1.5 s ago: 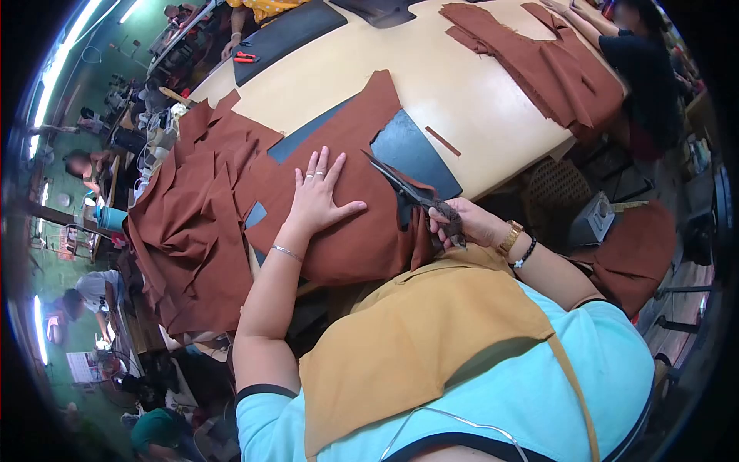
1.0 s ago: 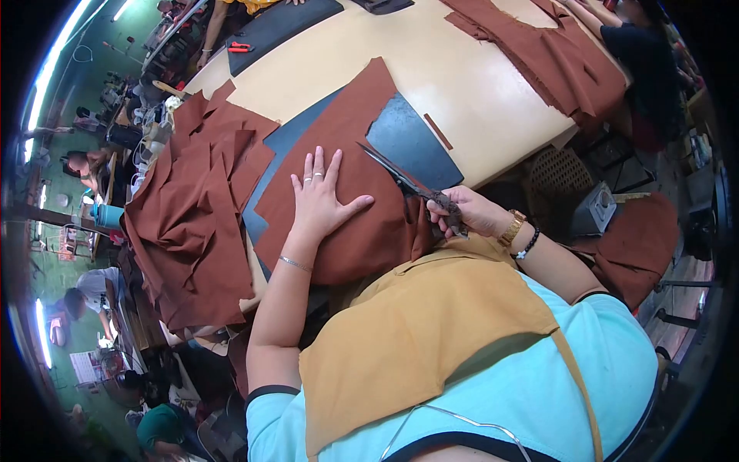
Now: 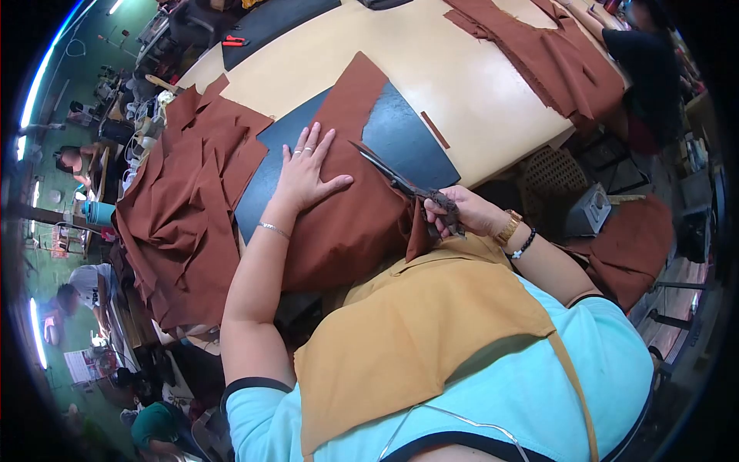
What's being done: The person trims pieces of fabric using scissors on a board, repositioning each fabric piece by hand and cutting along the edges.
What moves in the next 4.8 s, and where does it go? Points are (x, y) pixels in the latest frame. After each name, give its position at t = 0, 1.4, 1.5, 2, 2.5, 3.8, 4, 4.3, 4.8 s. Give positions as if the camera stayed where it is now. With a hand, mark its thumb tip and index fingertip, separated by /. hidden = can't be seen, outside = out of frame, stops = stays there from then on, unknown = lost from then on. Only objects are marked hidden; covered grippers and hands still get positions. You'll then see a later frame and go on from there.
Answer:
large tailor's scissors with wrapped handles: (417, 192) (418, 193) (418, 194) (417, 193) (407, 188) (404, 188) stops
rust-brown fabric piece: hidden hidden (351, 215) (355, 218) (346, 201) (367, 217) (368, 219) (370, 222) (373, 224)
right hand: (425, 199)/(434, 217) (427, 200)/(434, 218) (428, 201)/(436, 219) (427, 202)/(435, 219) (429, 202)/(431, 215) (420, 198)/(424, 215) (421, 202)/(424, 216) (419, 203)/(422, 218) (415, 207)/(418, 221)

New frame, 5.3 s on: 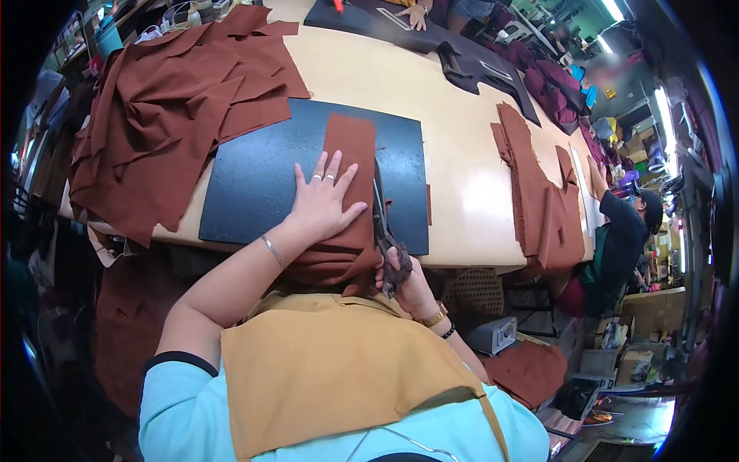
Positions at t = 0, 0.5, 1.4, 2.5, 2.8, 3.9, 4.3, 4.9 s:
large tailor's scissors with wrapped handles: (383, 234) (381, 235) (382, 234) (382, 231) (384, 226) (409, 237) (407, 247) (413, 248)
rust-brown fabric piece: (343, 243) hidden hidden (342, 251) (343, 260) (310, 236) (290, 235) (292, 236)
long rust-brown fabric trimming: (388, 206) (389, 218) (390, 221) (392, 225) (394, 218) (395, 232) (405, 224) (404, 224)
right hand: (394, 247)/(382, 262) (391, 251)/(381, 266) (390, 252)/(381, 264) (390, 249)/(377, 263) (396, 240)/(381, 255) (430, 252)/(413, 271) (430, 265)/(425, 280) (431, 272)/(433, 280)

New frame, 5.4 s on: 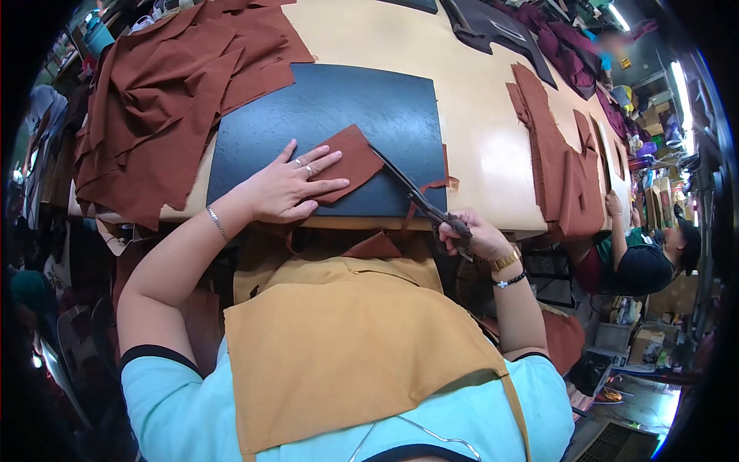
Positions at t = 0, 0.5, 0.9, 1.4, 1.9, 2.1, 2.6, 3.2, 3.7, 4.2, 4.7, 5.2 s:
large tailor's scissors with wrapped handles: (423, 202) (419, 196) (414, 188) (411, 182) (460, 163) (493, 150) (486, 146) stops
rust-brown fabric piece: (301, 201) (301, 198) (300, 198) (299, 198) (300, 195) (304, 191) (244, 150) (205, 129) (228, 113) (248, 88) (320, 114) (299, 126)
right hand: (441, 228)/(443, 237) (432, 213)/(435, 224) (425, 201)/(428, 212) (420, 192)/(428, 208) (461, 177)/(458, 185) (486, 174)/(485, 173) (482, 173)/(484, 171) stops

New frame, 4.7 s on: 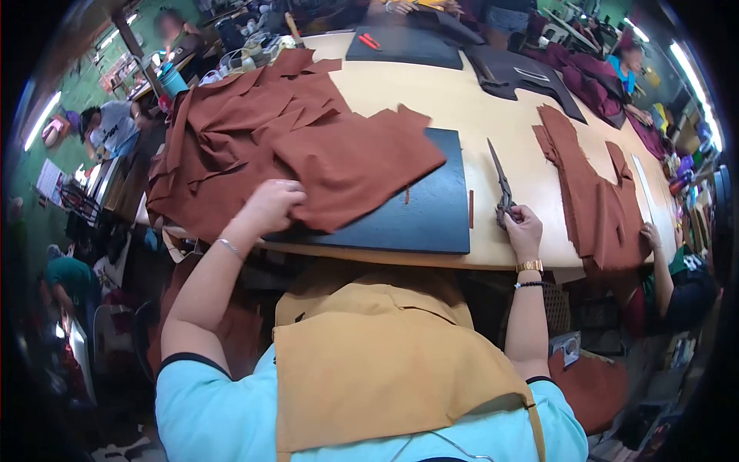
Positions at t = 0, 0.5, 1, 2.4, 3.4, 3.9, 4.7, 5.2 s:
large tailor's scissors with wrapped handles: (505, 188) (504, 189) (504, 187) (534, 194) stops
rust-brown fabric piece: (352, 162) (341, 174) (341, 162) (275, 113) (246, 132) stops
rust-brown fabric piece with curved cutout: hidden hidden hidden (590, 387) (578, 391) (598, 374) (639, 328) (368, 94)
left hand: (292, 212)/(301, 206) (317, 197)/(305, 169) (340, 206)/(344, 186) (288, 144)/(273, 137) (294, 320)/(321, 295) unknown
right hand: (506, 213)/(510, 211) (505, 213)/(510, 211) (506, 213)/(511, 211) (470, 210)/(481, 192) (542, 386)/(552, 384) unknown

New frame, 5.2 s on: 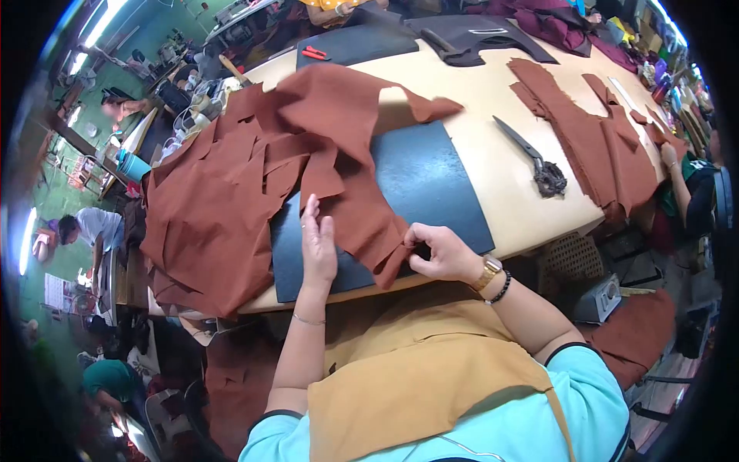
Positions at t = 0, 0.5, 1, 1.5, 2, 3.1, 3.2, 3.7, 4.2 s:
large tailor's scissors with wrapped handles: (536, 158) (536, 158) (536, 158) (536, 158) (536, 158) (519, 224) (500, 252) (483, 248) (485, 257)
rust-brown fabric piece with curved cutout: (344, 144) (374, 155) (384, 173) (344, 151) (335, 177) (363, 186) (368, 185) (399, 186) (385, 190)
left hand: (328, 217)/(313, 196) (371, 249)/(347, 218) (347, 214)/(309, 180) (277, 130)/(274, 118) (326, 229)/(305, 197) (426, 194)/(424, 184) (423, 190)/(421, 182) (438, 224)/(433, 194) (426, 202)/(424, 193)
right hand: (411, 256)/(410, 245) (446, 209)/(452, 187) (441, 205)/(439, 191) (440, 204)/(436, 195) (408, 244)/(409, 221) (534, 237)/(526, 253) (525, 269)/(513, 289) (507, 263)/(489, 282) (509, 273)/(498, 293)

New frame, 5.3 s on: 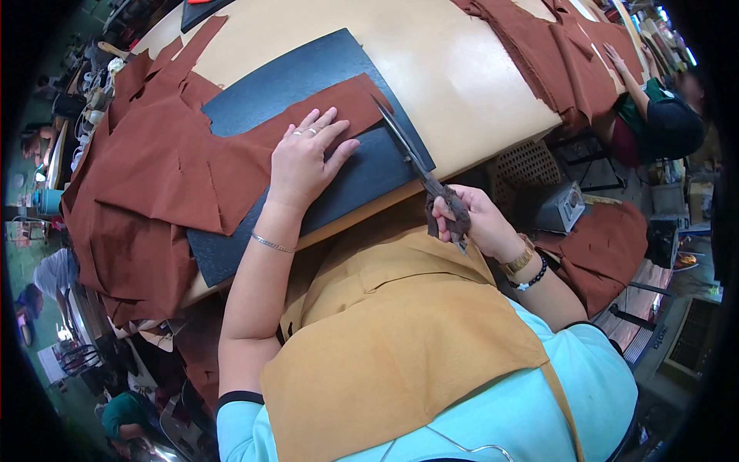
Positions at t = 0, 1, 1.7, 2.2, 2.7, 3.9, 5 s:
large tailor's scissors with wrapped handles: (426, 178) (423, 169) (422, 150) (492, 72) (489, 75) (427, 190) (444, 205)
rust-brown fabric piece with curved cutout: (196, 164) (196, 163) (195, 159) (185, 163) (347, 70) (271, 117) hidden
left hand: (355, 144)/(344, 122) (363, 155)/(351, 128) (366, 159)/(355, 133) (244, 155)/(215, 139) (349, 155)/(350, 112) (354, 219)/(359, 185) unknown
right hand: (436, 201)/(434, 213) (430, 188)/(430, 203) (432, 169)/(428, 183) (491, 80)/(483, 91) (485, 82)/(477, 91) (470, 209)/(465, 229) (484, 213)/(486, 227)

